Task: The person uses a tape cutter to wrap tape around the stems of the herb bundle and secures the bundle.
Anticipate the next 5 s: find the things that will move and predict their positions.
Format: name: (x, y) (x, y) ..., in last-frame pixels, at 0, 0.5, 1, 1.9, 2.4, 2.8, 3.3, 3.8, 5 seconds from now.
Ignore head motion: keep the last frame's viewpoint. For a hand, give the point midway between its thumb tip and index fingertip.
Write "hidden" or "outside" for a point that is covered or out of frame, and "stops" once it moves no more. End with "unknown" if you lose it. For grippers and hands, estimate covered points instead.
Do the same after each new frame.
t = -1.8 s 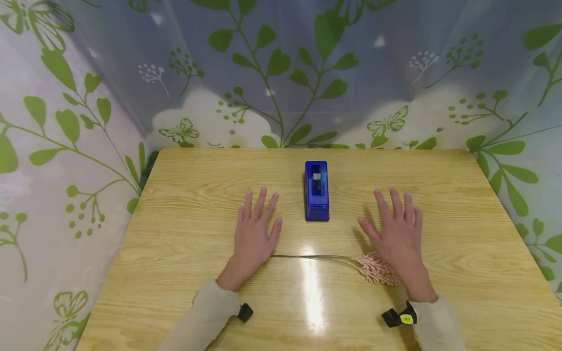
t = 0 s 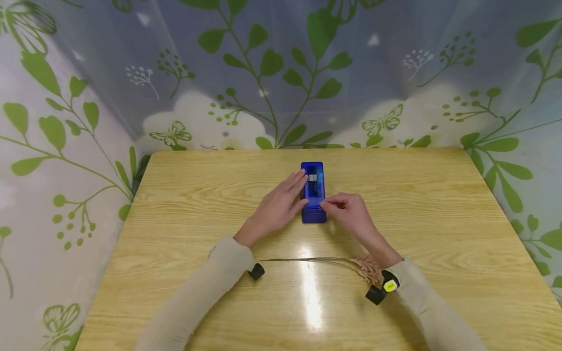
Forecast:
pink dried herb bundle: (367, 269) (367, 269) (367, 269) (367, 269) (367, 269) (367, 269) (367, 269) (367, 269) (384, 280)
clear tape strip: (317, 196) (316, 196) (317, 196) (319, 197) (318, 207) (319, 216) (320, 229) (320, 242) (321, 242)
right hand: (320, 203) (318, 202) (318, 200) (320, 205) (318, 222) (319, 237) (324, 261) (323, 277) (321, 278)

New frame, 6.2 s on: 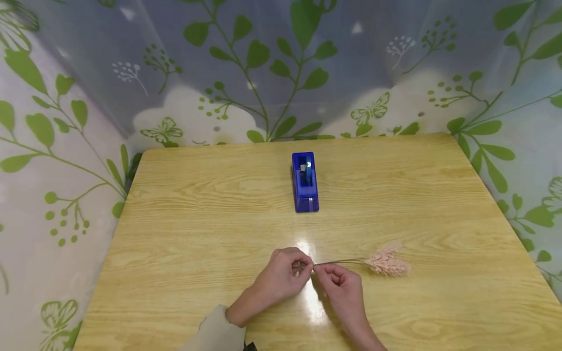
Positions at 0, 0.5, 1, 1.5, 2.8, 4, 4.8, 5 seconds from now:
pink dried herb bundle: (380, 261) (382, 261) (383, 262) (381, 263) (385, 268) (387, 271) (384, 269) (381, 268)

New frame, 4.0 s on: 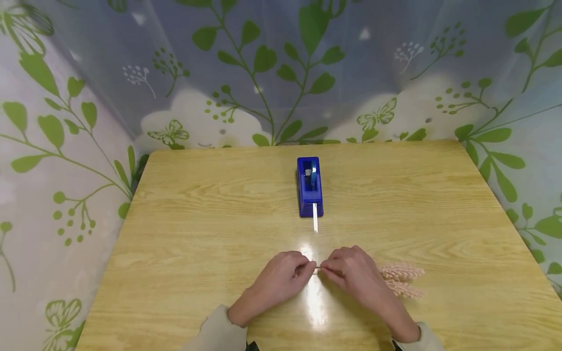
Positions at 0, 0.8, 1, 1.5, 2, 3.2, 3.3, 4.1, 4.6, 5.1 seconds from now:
pink dried herb bundle: (393, 279) (388, 277) (386, 275) (385, 266) (382, 266) (389, 274) (389, 275) (387, 259) stops
left hand: (310, 267) (314, 263) (314, 262) (316, 261) (314, 260) (309, 260) (309, 261) (310, 256) stops

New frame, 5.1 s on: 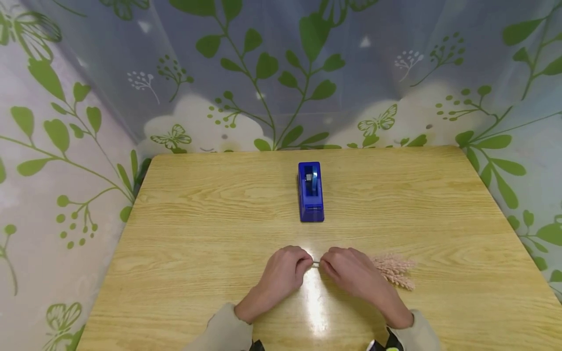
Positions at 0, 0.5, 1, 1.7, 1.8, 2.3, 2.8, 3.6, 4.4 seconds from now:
pink dried herb bundle: (387, 268) (392, 277) (391, 274) (388, 260) (387, 260) (387, 254) (388, 253) (389, 257) (384, 247)
right hand: (325, 263) (323, 261) (319, 258) (320, 255) (320, 256) (320, 255) (321, 253) stops

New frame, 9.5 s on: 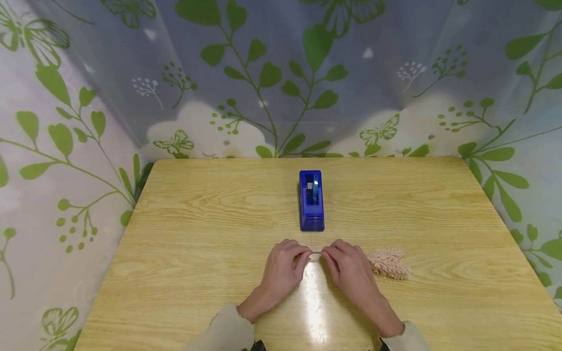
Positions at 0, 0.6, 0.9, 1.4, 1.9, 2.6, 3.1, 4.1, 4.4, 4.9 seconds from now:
pink dried herb bundle: (383, 263) (383, 258) (383, 252) (383, 249) (383, 252) (386, 261) (389, 258) (384, 250) (381, 242) (384, 243)

